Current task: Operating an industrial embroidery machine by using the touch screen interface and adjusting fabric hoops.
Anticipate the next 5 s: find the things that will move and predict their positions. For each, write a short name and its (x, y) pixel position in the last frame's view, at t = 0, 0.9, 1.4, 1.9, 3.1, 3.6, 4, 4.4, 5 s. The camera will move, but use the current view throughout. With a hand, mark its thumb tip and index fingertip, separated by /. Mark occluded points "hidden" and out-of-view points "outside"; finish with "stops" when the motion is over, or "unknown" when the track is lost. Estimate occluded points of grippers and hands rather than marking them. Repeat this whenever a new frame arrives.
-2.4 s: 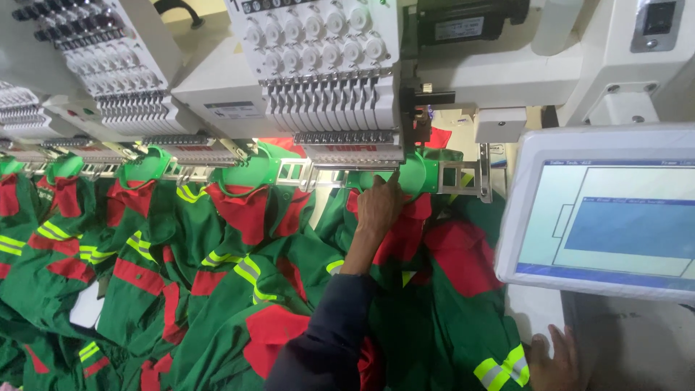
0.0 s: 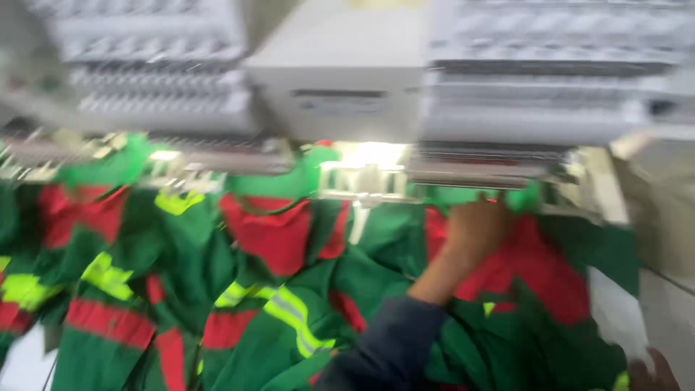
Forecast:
green plastic embroidery hoop: (478, 199) (471, 201) (470, 201) (488, 202) (506, 205) (506, 205) (506, 205) (506, 205) (514, 198)
left hand: (505, 212)/(500, 198) (505, 208)/(501, 198) (502, 207)/(500, 199) (504, 208)/(501, 198) (509, 346)/(512, 311) (470, 361)/(466, 336) (487, 353)/(486, 329) (473, 334)/(463, 306) (475, 326)/(467, 302)
right hand: (667, 348)/(674, 343) (636, 364)/(640, 355) (636, 365)/(640, 356) (634, 362)/(640, 357) (626, 362)/(628, 355) outside outside (544, 317)/(522, 247) (522, 269)/(484, 207)

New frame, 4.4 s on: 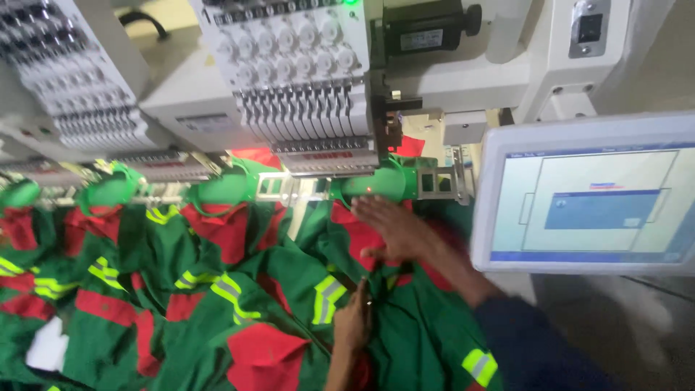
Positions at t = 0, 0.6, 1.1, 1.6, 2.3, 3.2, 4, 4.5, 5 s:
left hand: (369, 300)/(362, 278) (368, 292)/(363, 274) (367, 287)/(362, 270) (362, 288)/(357, 271) (365, 292)/(360, 274) (365, 289)/(361, 271) (366, 290)/(361, 271) (365, 284)/(357, 265) (363, 286)/(355, 267)
right hand: (363, 260)/(352, 211) (357, 230)/(340, 189) (356, 207)/(367, 186) (484, 313)/(459, 303) outside outside outside unknown

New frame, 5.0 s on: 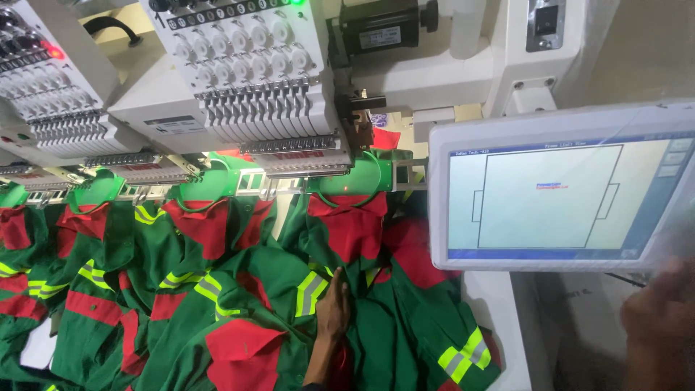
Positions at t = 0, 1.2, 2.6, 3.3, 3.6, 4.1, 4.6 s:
left hand: (345, 288)/(338, 269) (348, 210)/(347, 194) (356, 190)/(351, 176) (360, 190)/(349, 177) stops
right hand: (678, 265)/(663, 275) (672, 227)/(689, 193) (585, 278)/(579, 249) (577, 293)/(574, 269) (569, 294)/(570, 286) (543, 315)/(534, 298) (535, 319)/(531, 304)

